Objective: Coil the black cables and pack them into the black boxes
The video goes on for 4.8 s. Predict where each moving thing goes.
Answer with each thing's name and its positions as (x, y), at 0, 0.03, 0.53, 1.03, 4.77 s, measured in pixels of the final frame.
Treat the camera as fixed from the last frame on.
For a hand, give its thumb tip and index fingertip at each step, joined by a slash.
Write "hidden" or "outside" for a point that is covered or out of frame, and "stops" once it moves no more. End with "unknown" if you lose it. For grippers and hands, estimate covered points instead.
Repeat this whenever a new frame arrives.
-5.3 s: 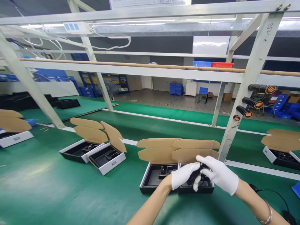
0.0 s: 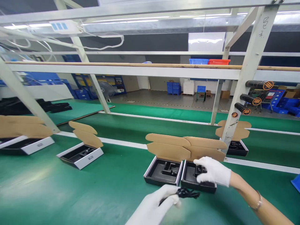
black cable with round plug: (188, 191) (190, 188) (205, 165) (200, 176) (207, 175)
left hand: (174, 196)/(177, 208) (177, 191)/(181, 200) (211, 174)/(209, 165) (204, 191)/(200, 181) unknown
right hand: (197, 182)/(193, 166) (196, 185)/(191, 166) (206, 166)/(203, 157) (203, 181)/(208, 179) outside

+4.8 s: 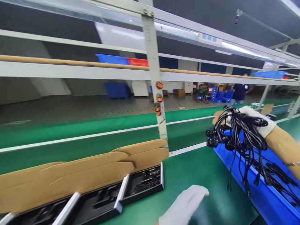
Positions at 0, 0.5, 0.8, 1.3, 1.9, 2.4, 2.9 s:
black box with open cardboard lid: (143, 178) (143, 178) (143, 178) (137, 181) (121, 150) (167, 141) (167, 141)
black box with open cardboard lid: (97, 200) (100, 202) (102, 200) (88, 224) (105, 213) (128, 189) (125, 194)
black box with open cardboard lid: (40, 211) (40, 211) (40, 211) outside outside (68, 211) (60, 222)
black cable with round plug: (146, 181) (146, 181) (146, 181) (139, 185) (134, 152) hidden hidden
bunch of black cables: (237, 134) (202, 170) (204, 170) stops
right hand: (228, 116)/(228, 122) (199, 155)/(198, 156) unknown

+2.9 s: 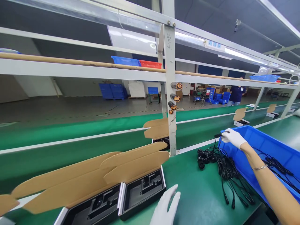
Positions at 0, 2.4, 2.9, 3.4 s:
black cable with round plug: (218, 137) hidden (143, 206) (155, 205)
round black cap with orange label: (171, 112) (171, 114) (146, 205) hidden
right hand: (223, 135)/(222, 136) (169, 113)/(173, 112) (157, 205)/(144, 200) (159, 210)/(144, 201)

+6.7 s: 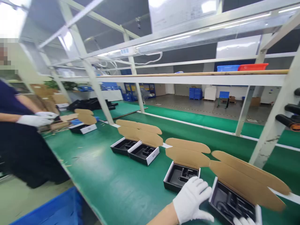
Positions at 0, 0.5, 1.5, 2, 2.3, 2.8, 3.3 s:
black box with open cardboard lid: (206, 156) (201, 145) (258, 154) stops
black box with open cardboard lid: (183, 174) (174, 179) (198, 187) (216, 192) stops
black box with open cardboard lid: (145, 150) (145, 150) (166, 165) (181, 175) stops
black box with open cardboard lid: (125, 143) (125, 143) (144, 156) (155, 164) stops
black cable with round plug: (203, 153) (195, 147) (262, 163) (262, 163) (262, 163) hidden hidden
black cable with round plug: hidden hidden hidden outside (270, 221) (238, 205) outside
round black cap with orange label: (297, 125) (297, 125) (297, 125) (297, 125) (297, 125) outside outside
left hand: (213, 224)/(209, 193) (158, 163)/(160, 158) unknown

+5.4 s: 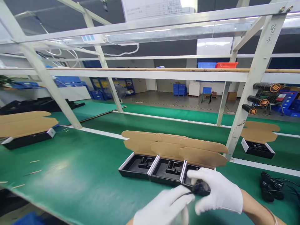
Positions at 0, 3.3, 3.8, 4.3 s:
black cable with round plug: (200, 189) (217, 138) stops
black cable with round plug: hidden (291, 165) (234, 197) hidden
right hand: (197, 203)/(190, 174) outside/(299, 165) (258, 170)/(266, 183) (248, 110)/(252, 108)

